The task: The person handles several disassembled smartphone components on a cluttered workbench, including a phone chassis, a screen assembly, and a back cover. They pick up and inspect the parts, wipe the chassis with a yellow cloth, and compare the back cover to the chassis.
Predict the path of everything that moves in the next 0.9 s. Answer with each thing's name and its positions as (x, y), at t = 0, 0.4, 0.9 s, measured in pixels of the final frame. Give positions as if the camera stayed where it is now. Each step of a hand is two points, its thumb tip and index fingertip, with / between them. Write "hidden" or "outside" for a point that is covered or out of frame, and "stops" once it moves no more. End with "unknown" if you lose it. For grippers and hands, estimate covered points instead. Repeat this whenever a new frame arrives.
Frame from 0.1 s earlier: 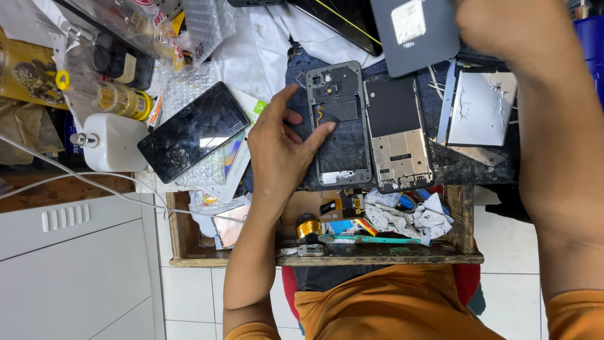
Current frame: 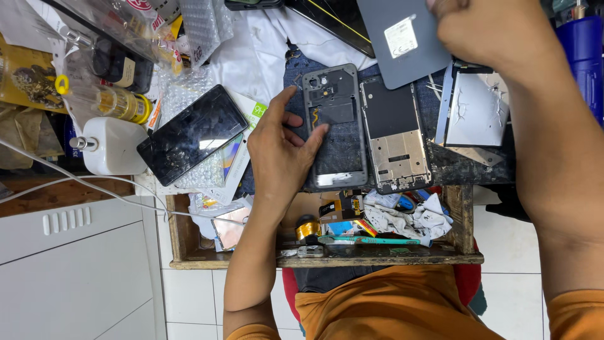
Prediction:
dark gray phone back cover: (404, 33) (393, 21) (393, 21)
right hand: (447, 16)/(442, 17) (364, 70)/(369, 53) (349, 88)/(347, 59)

